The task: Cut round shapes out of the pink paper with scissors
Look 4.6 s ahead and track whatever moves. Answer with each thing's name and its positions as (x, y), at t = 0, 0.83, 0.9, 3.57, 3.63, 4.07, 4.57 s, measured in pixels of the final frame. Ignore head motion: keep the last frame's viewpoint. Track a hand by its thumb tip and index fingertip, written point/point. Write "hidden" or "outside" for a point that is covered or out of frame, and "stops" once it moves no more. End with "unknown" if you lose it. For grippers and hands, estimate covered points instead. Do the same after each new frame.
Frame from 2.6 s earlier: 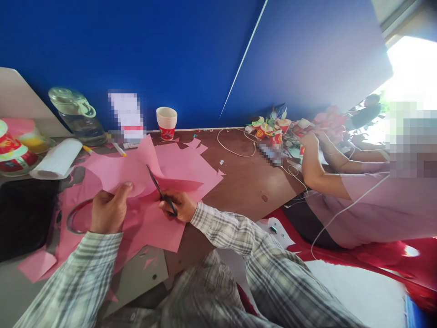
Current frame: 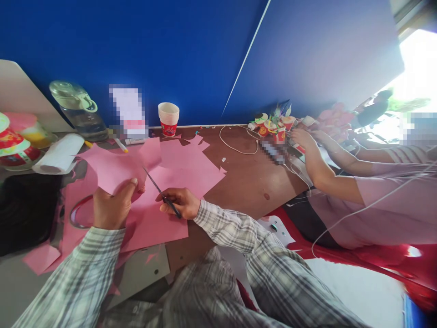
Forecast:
black-handled scissors: (165, 196) (168, 187) (168, 188) (165, 190) (166, 190) (183, 175) (188, 173)
pink paper piece with a round outline: (119, 169) (136, 173) (136, 173) (128, 167) (131, 169) (152, 179) (166, 175)
left hand: (138, 179)/(140, 181) (152, 185)/(154, 191) (152, 185)/(153, 190) (128, 178)/(131, 185) unknown
right hand: (158, 208)/(157, 202) (165, 197)/(160, 191) (165, 197)/(160, 191) (160, 200)/(160, 196) (161, 199)/(160, 196) (173, 183)/(172, 171) (174, 177)/(181, 174)

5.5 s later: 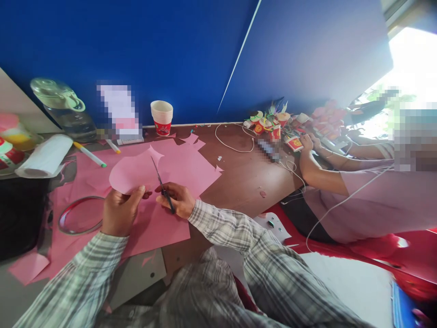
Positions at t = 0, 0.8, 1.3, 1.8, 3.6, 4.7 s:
left hand: (146, 186)/(147, 187) (151, 190)/(151, 192) (145, 190)/(146, 189) (140, 186)/(141, 186) (136, 181)/(136, 192) unknown

